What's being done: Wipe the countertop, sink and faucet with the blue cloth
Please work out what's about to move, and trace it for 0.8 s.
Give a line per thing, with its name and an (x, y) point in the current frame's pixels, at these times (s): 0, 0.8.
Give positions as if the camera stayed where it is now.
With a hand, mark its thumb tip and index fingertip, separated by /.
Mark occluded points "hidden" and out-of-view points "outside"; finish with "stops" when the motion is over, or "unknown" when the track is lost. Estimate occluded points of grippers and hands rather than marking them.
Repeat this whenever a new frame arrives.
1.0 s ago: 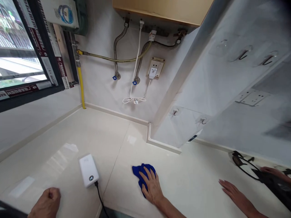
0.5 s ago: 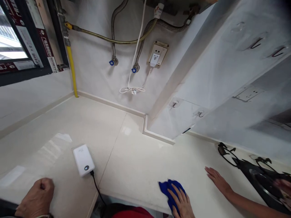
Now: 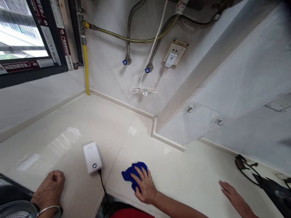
blue cloth: (135, 173) (122, 125)
right hand: (138, 189)/(131, 174) (121, 130)/(121, 124)

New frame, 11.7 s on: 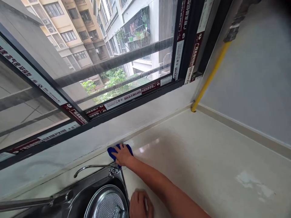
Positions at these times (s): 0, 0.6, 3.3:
blue cloth: (119, 151) (150, 146) (151, 217)
right hand: (116, 160)/(114, 152) (143, 143)/(144, 137) outside/(141, 200)

